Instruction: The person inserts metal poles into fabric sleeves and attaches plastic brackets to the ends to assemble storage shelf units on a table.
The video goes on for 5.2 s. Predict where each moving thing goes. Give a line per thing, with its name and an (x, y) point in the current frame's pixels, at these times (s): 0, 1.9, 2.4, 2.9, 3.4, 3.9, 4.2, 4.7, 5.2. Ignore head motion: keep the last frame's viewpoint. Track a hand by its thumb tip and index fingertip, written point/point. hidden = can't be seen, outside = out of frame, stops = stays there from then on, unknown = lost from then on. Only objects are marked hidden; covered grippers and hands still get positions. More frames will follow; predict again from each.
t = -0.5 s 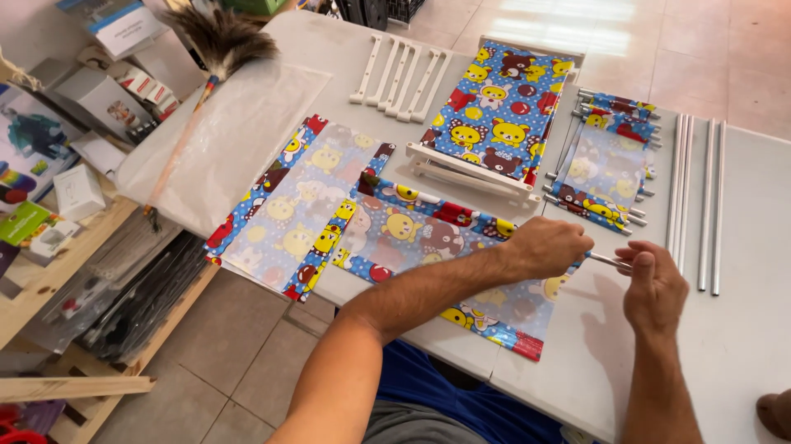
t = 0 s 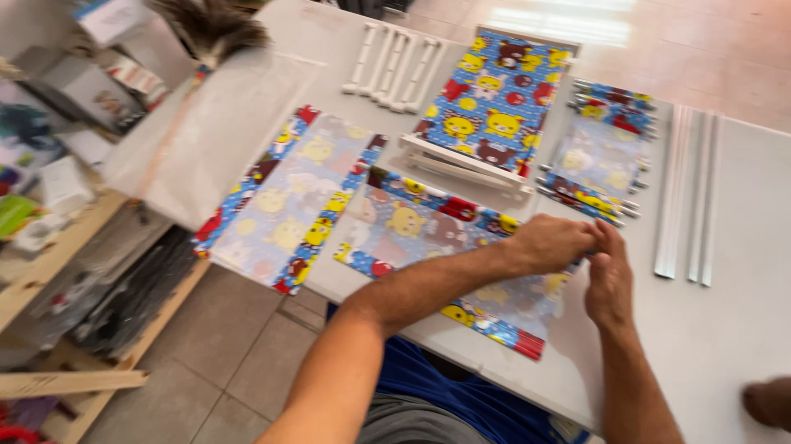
cartoon-print fabric sleeve panel: (447, 253) (471, 279) stops
long metal pole: (666, 190) (666, 190) (680, 195) (673, 203) (679, 200) (666, 146) (600, 152) (623, 157) (575, 185)
left hand: (584, 251)/(588, 249) (553, 433)/(543, 429) (496, 371)/(486, 362) (496, 370)/(488, 361) (499, 373)/(490, 363) (502, 370)/(494, 364) (504, 369)/(494, 364) (506, 370)/(497, 363) (508, 373)/(501, 366)
right hand: (604, 255)/(604, 219) (668, 281)/(672, 274) (664, 289)/(662, 287) (660, 289)/(664, 303) (670, 274)/(652, 270) (625, 254)/(603, 249) (584, 248)/(567, 252) (611, 253)/(590, 252) (587, 263)/(571, 274)

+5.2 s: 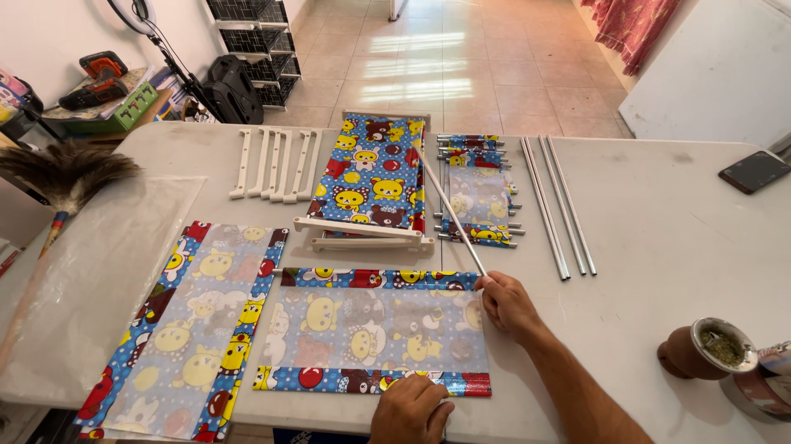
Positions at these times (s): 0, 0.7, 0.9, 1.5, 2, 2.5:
cartoon-print fabric sleeve panel: (376, 331) (376, 331) (376, 320) (369, 312) (370, 311) (365, 323)
long metal pole: (452, 216) (533, 265) (543, 331) (587, 394) (612, 404) (513, 383)
left hand: (450, 404)/(442, 400) (470, 397)/(467, 386) (456, 374)/(458, 373) (433, 354)/(430, 355) (442, 379)/(444, 383) (456, 379)/(461, 381)
right hand: (484, 277)/(476, 291) (591, 341)/(585, 327) (610, 381)/(605, 371) (618, 409)/(614, 397) (619, 415)/(616, 405) (535, 390)/(531, 377)

